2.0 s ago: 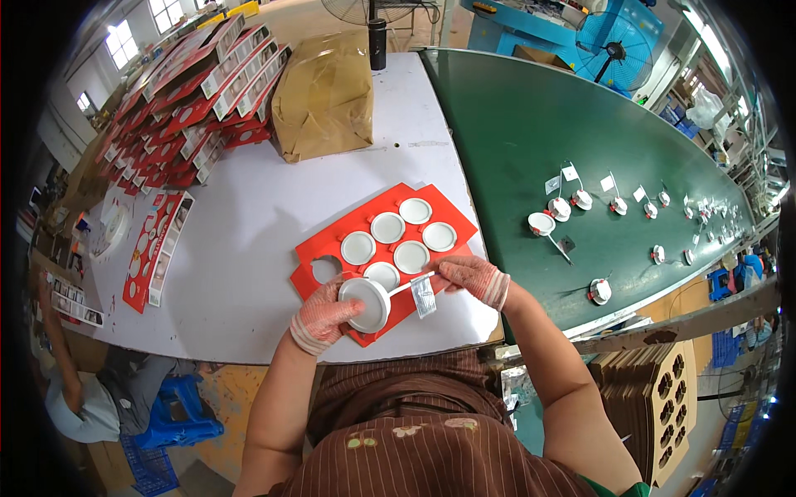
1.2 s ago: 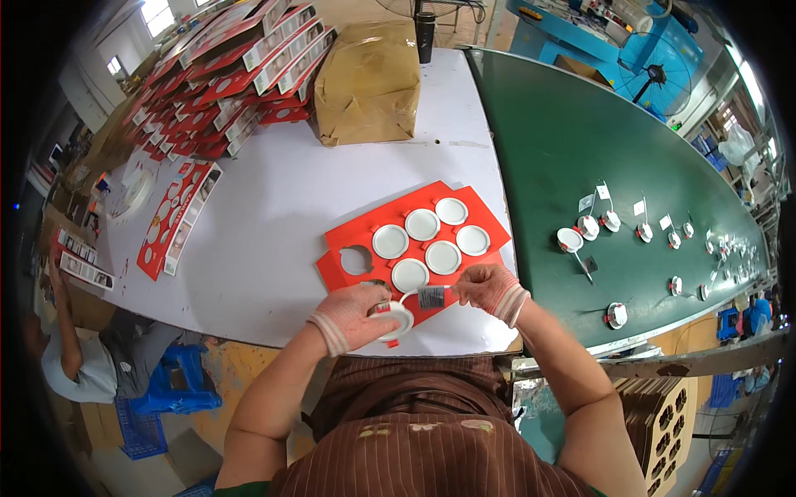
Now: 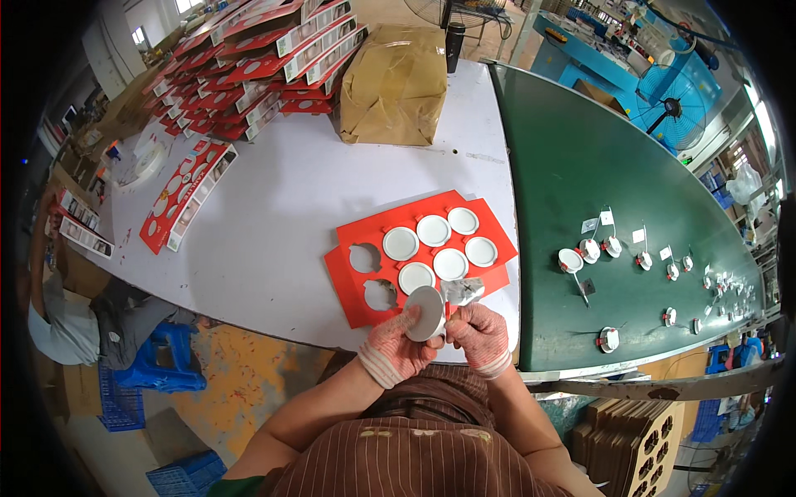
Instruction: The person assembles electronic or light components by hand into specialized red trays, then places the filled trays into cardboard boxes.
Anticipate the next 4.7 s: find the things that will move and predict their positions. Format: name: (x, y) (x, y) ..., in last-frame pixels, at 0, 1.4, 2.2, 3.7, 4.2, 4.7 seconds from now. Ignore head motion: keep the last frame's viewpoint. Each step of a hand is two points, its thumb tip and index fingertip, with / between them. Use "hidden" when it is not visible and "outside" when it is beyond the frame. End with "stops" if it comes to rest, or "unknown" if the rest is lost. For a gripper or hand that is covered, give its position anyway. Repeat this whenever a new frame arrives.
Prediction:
white round downlight with red clips: (425, 314) (397, 334) (400, 280) (377, 278) (356, 258) (356, 258)
white round downlight with red clips: (570, 260) (570, 260) (570, 260) (570, 260) (558, 263) (539, 255)
left hand: (411, 304)/(435, 309) (400, 339)/(407, 307) (331, 257)/(314, 249) (358, 292)/(364, 278) (331, 267)/(338, 249) (302, 259)/(301, 240)
right hand: (448, 323)/(453, 330) (416, 334)/(418, 321) (427, 276)/(425, 274) (394, 286)/(400, 267) (569, 278)/(572, 275) (557, 296)/(561, 296)

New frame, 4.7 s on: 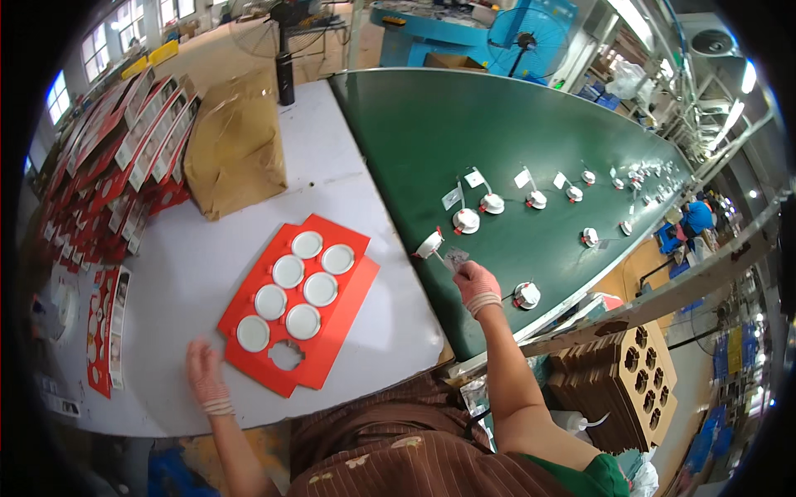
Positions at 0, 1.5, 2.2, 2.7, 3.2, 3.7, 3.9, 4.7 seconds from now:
white round downlight with red clips: (429, 245) (321, 353) (320, 348) (324, 357) (316, 376) (319, 378) (312, 370) (328, 379)
left hand: (216, 351)/(208, 334) (317, 335)/(305, 334) (309, 333)/(311, 337) (311, 344)/(315, 338) (292, 357)/(322, 346) (297, 367)/(308, 353) (292, 361)/(304, 345) (310, 367)/(335, 360)
right hand: (460, 278)/(465, 275) (351, 325)/(361, 321) (345, 344)/(354, 344) (354, 351)/(359, 356) (348, 370)/(349, 373) (352, 354)/(354, 359) (352, 351)/(353, 356) (345, 375)/(352, 374)

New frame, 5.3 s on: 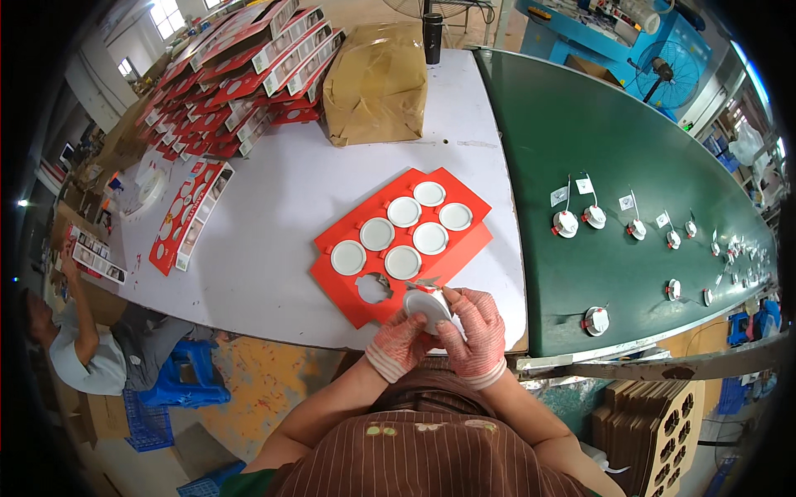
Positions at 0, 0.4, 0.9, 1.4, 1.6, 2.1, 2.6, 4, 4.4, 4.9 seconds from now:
red cardboard tray with eight holes: (403, 242) (403, 242) (403, 242) (403, 242) (403, 242) (403, 242) (406, 249) (416, 255) (426, 250) (423, 268)
white round downlight with red clips: (348, 257) (348, 257) (348, 257) (348, 257) (348, 257) (348, 257) (348, 257) (348, 257) (374, 275) (388, 316)
white round downlight with red clips: (428, 312) (428, 318) (419, 325) (409, 332) (406, 331) (409, 286) (397, 272) (414, 300) (415, 303) (434, 329)
white round downlight with red clips: (403, 211) (403, 211) (403, 211) (403, 211) (403, 211) (403, 211) (403, 211) (403, 211) (415, 216) (404, 239)
left hand: (418, 314)/(434, 298) (424, 323)/(433, 306) (419, 342)/(419, 298) (411, 335)/(406, 311) (410, 335)/(401, 315) (335, 295)/(336, 292) (371, 301)/(372, 285) (356, 317)/(355, 307) (404, 208)/(378, 205) (405, 234)/(404, 236)
right hand: (441, 325)/(450, 293) (436, 323)/(435, 301) (429, 322)/(427, 301) (423, 335)/(419, 329) (420, 335)/(416, 327) (419, 282)/(429, 286) (403, 268)/(416, 268) (469, 275)/(487, 271) (472, 243)/(487, 246) (448, 242)/(452, 235)

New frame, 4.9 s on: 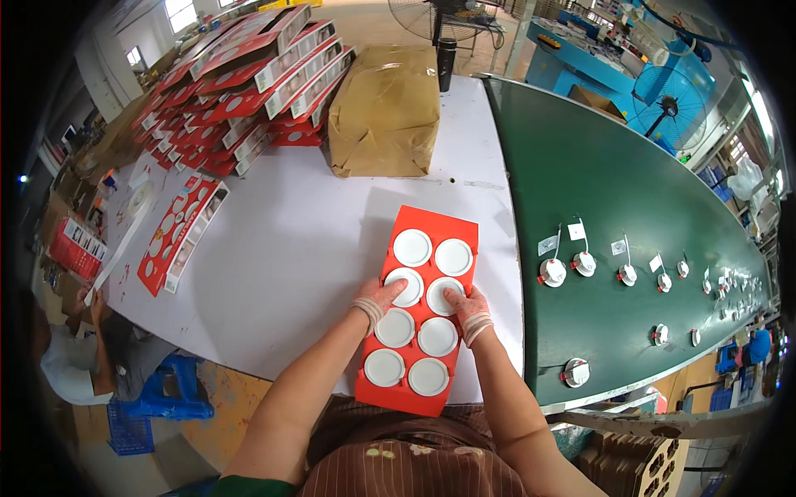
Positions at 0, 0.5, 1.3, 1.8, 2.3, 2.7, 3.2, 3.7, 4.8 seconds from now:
red cardboard tray with eight holes: (419, 313) (407, 331) (416, 331) (435, 329) stops
white round downlight with red clips: (384, 368) (372, 400) (383, 395) (392, 378) stops
white round downlight with red clips: (428, 376) (425, 396) (427, 395) stops
white round downlight with red clips: (403, 287) (381, 313) (386, 311) (411, 306) (431, 299) (445, 302) (417, 354) (418, 437) (435, 425)
left hand: (403, 279)/(401, 279) (380, 305)/(382, 302) (390, 325)/(385, 298) (407, 321)/(400, 287) (408, 333)/(389, 282) (401, 331)/(383, 281) (411, 345)/(406, 309) (412, 414)/(410, 339) (422, 420)/(431, 395)
right hand: (446, 290)/(450, 281) (430, 305)/(433, 291) (448, 294)/(457, 273) (415, 292)/(411, 286) (443, 285)/(445, 282) (469, 290)/(471, 285) (454, 325)/(450, 319) (442, 389)/(442, 387) (441, 381)/(436, 382)

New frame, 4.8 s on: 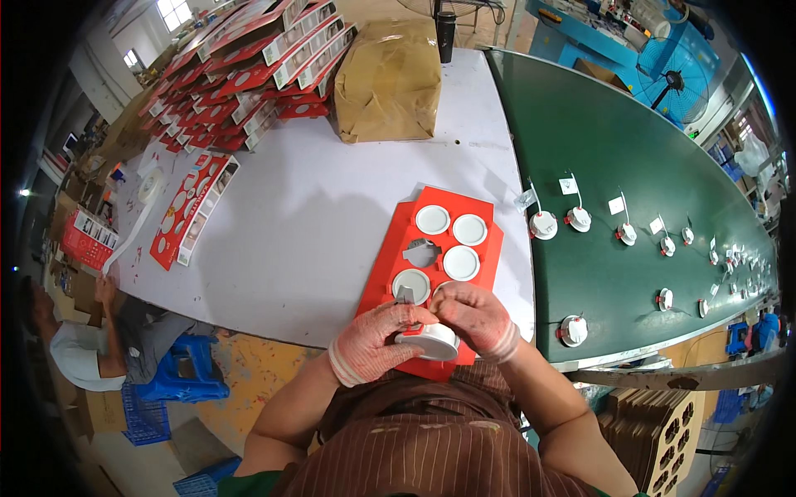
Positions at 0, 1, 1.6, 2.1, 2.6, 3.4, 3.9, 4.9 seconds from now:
white round downlight with red clips: (398, 328) (398, 328) (398, 328) (413, 333) (414, 336) (414, 335) (408, 344) (403, 343)
white round downlight with red clips: (435, 339) (435, 339) (435, 339) (453, 345) stops
white round downlight with red clips: (429, 340) (433, 336) (450, 305) (455, 250) (441, 247) (441, 252) (432, 258) (417, 257)
left hand: (423, 357)/(431, 328) (442, 346)/(433, 315) (417, 305)/(404, 271) (402, 257)/(401, 257) (410, 266)/(415, 250) (409, 268)/(416, 245) (404, 273)/(408, 251) (427, 240)/(407, 221)
right hand: (441, 314)/(436, 317) (428, 362)/(446, 333) (458, 307)/(460, 284) (455, 240)/(459, 233) (441, 239)/(442, 230) (452, 242)/(452, 239) (444, 247)/(452, 241) (458, 243)/(465, 241)

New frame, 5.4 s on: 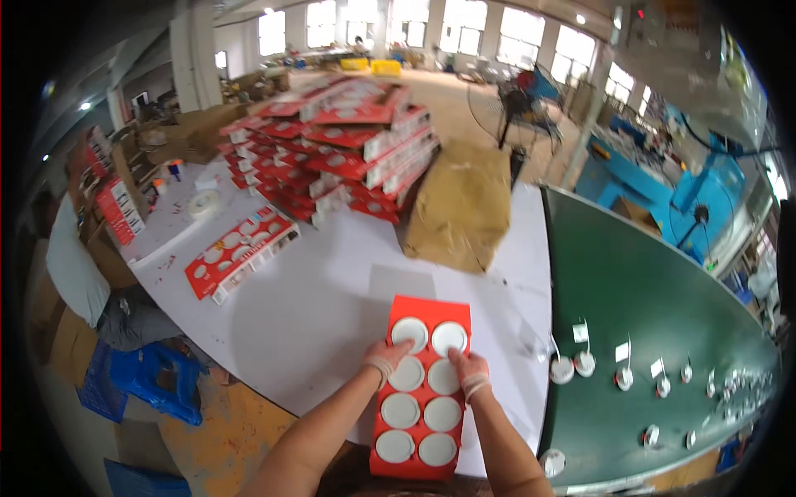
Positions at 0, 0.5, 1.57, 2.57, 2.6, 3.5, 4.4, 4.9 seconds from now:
red cardboard tray with eight holes: (423, 393) (366, 383) (324, 395) (382, 443) (383, 442) (373, 439) (417, 426) (410, 419)
white round downlight with red clips: (394, 446) (349, 434) (310, 449) (327, 481) (328, 479) (323, 480) (368, 481) (360, 466)
white round downlight with red clips: (437, 450) (388, 433) (349, 450) outside outside outside outside (407, 486)
white round downlight with red clips: (405, 374) (346, 366) (304, 378) (375, 415) (377, 414) (363, 412) (403, 399) (400, 394)
red printed cardboard box: (371, 103) (371, 103) (478, 331) (454, 294) (460, 296) (457, 309) stops
left hand: (412, 341)/(400, 340) (344, 337)/(342, 345) (302, 350)/(297, 353) (401, 392)/(392, 387) (400, 391)/(391, 386) (392, 378)/(376, 345) (418, 359)/(414, 358) (414, 356)/(411, 353)
right hand: (450, 351)/(456, 358) (407, 206)/(413, 182) (531, 387)/(532, 377) (485, 337)/(491, 321) (480, 346)/(485, 329) (450, 407)/(468, 387) (478, 386)/(478, 380) (472, 382)/(472, 377)

